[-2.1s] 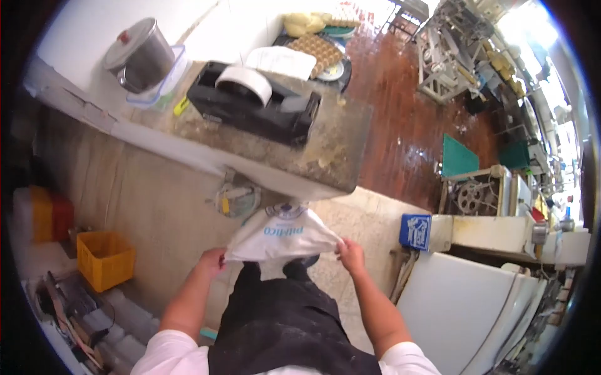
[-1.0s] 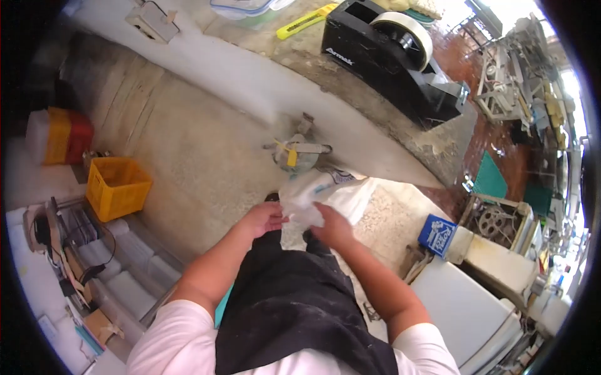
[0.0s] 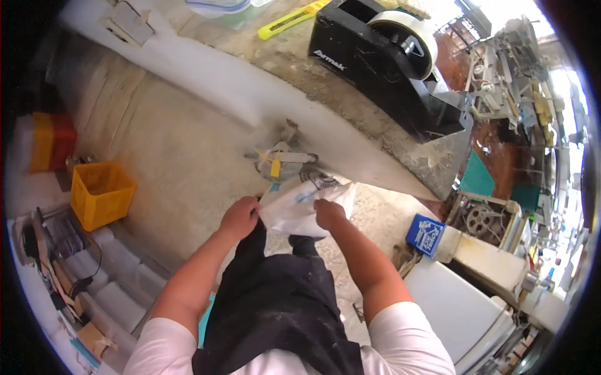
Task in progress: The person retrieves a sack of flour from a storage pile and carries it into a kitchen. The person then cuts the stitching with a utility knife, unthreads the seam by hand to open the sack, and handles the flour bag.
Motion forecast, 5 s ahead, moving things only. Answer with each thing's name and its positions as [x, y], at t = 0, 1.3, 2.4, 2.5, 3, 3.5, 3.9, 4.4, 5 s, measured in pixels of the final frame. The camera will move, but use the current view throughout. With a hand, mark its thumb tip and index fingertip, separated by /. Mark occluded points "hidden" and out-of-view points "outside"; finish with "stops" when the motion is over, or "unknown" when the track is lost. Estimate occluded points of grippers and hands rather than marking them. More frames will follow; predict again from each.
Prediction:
white Pilmico flour sack: [305, 203] [320, 210] [312, 204] [318, 207] [317, 206] [308, 205] [308, 206] [327, 218] [321, 220]
white stitching string with tag: hidden hidden hidden hidden hidden hidden hidden [345, 256] [335, 263]
left hand: [257, 213]/[259, 207] [259, 192]/[258, 196] [262, 201]/[264, 203] [265, 204]/[267, 207] [272, 214]/[272, 217] [243, 214]/[241, 209] [242, 222]/[236, 218] [335, 256]/[335, 254] [332, 261]/[331, 255]
right hand: [320, 213]/[318, 207] [390, 224]/[391, 227] [308, 221]/[309, 218] [280, 222]/[285, 218] [278, 219]/[282, 219] [339, 218]/[340, 219] [353, 200]/[354, 202] [352, 261]/[350, 258] [345, 270]/[343, 265]

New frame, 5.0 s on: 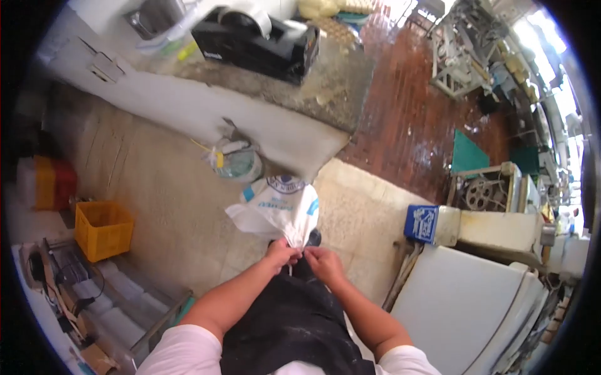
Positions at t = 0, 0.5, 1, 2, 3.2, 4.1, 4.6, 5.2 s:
white Pilmico flour sack: [279, 208] [277, 210] [275, 211] [278, 214] [273, 211] [273, 211] [270, 219] [273, 221]
yellow utility knife: [186, 51] [186, 51] [186, 51] [156, 190] [331, 264] [286, 246] [305, 250] [319, 252]
white stitching string with tag: [300, 250] [312, 257] hidden hidden hidden hidden hidden hidden
left hand: [300, 250]/[299, 246] [296, 245]/[295, 241] [283, 247]/[283, 244] [280, 245]/[281, 247] [312, 260]/[320, 251] [289, 252]/[290, 255] [314, 261]/[313, 264] [319, 264]/[319, 267]
right hand: [308, 253]/[308, 250] [322, 271]/[323, 266] [192, 118]/[192, 114] [149, 187]/[158, 178] [340, 271]/[332, 273] [295, 249]/[297, 243] [308, 248]/[307, 246] [322, 250]/[323, 247]

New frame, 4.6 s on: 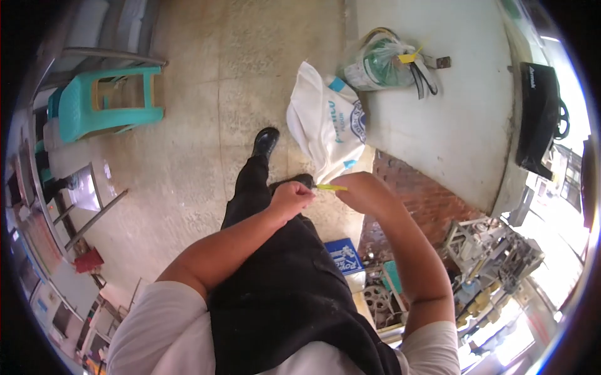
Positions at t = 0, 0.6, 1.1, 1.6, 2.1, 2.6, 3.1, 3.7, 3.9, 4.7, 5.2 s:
white Pilmico flour sack: [326, 122] [330, 128] [337, 139] [337, 139] [337, 139] [337, 139] [329, 135] [338, 143] [335, 142] stops
yellow utility knife: [333, 187] [334, 202] [349, 225] [482, 245] [510, 234] [515, 179] stops
left hand: [314, 198]/[309, 197] [315, 206]/[311, 207] [316, 230]/[312, 229] [310, 202]/[317, 194] [285, 176]/[283, 185] [305, 189]/[300, 199] [328, 205]/[325, 208] [341, 213]/[340, 211] [336, 215]/[336, 213] [322, 220]/[319, 218] [325, 220]/[321, 215]
right hand: [341, 193]/[339, 188] [344, 208]/[343, 205] [359, 232]/[357, 226] [482, 265]/[478, 256] [515, 244]/[514, 232] [523, 206]/[523, 195] [397, 229]/[399, 223] [349, 215]/[349, 213] [349, 215]/[349, 213] [379, 189]/[374, 189] [423, 226]/[420, 225]

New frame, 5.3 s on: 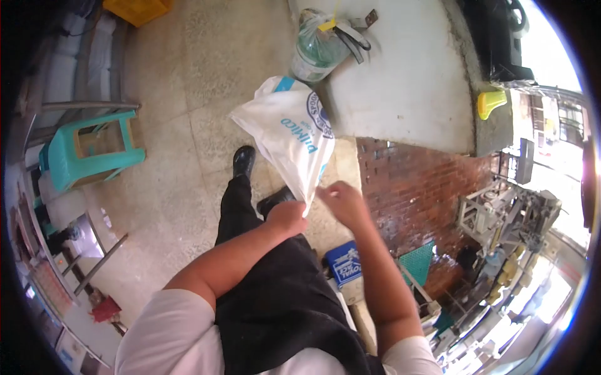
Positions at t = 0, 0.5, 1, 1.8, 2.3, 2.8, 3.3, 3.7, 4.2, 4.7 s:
white stitching string with tag: hidden hidden hidden [375, 373] hidden outside outside outside outside outside
left hand: [302, 219]/[299, 213] [306, 188]/[305, 188] [265, 142]/[263, 151] [172, 74]/[168, 83] unknown
right hand: [320, 193]/[331, 194] [313, 194]/[313, 200] [345, 217]/[355, 220] unknown

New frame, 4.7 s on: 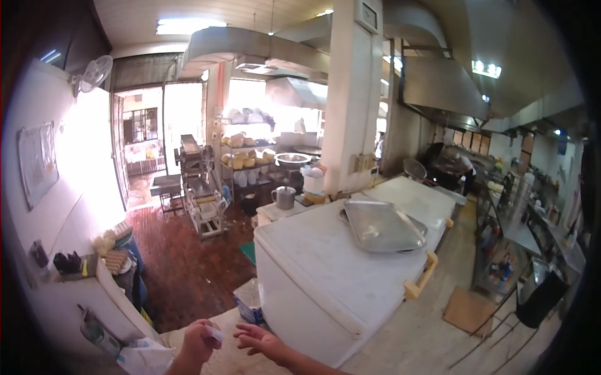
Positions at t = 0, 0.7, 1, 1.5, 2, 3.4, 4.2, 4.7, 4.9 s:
white stitching string with tag: [215, 334] hidden hidden hidden [189, 248] [248, 184] [252, 185] hidden hidden
left hand: [206, 331]/[209, 333] [213, 332]/[215, 329] [204, 323]/[202, 314] [169, 271]/[169, 271] [165, 274]/[163, 279] [249, 186]/[250, 186] [250, 182]/[252, 184] stops
right hand: [243, 336]/[238, 329] [216, 329]/[205, 332] [203, 310]/[201, 316] [186, 270]/[189, 275] [191, 243]/[196, 247] [246, 181]/[246, 183] [270, 186]/[272, 188] stops

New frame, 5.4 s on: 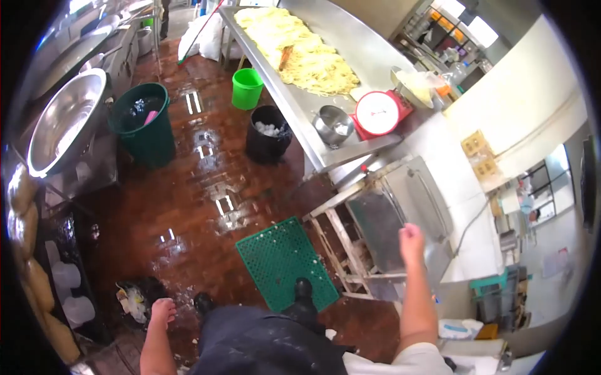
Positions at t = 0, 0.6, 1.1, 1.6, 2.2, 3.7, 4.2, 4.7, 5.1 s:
steel mixer lid with handle: [421, 204] [424, 204] [379, 243] outside outside hidden hidden hidden hidden
left hand: [170, 302]/[170, 302] [272, 324]/[263, 324] [308, 374]/[304, 373] outside [379, 350]/[380, 342] [428, 339]/[424, 336] [439, 317]/[435, 317] [482, 302]/[480, 304] [488, 310]/[486, 310]
right hand: [404, 231]/[407, 225] [434, 204]/[439, 203] [413, 249]/[415, 232] outside outside outside [459, 357]/[457, 358] [463, 344]/[460, 346] [494, 334]/[491, 335]

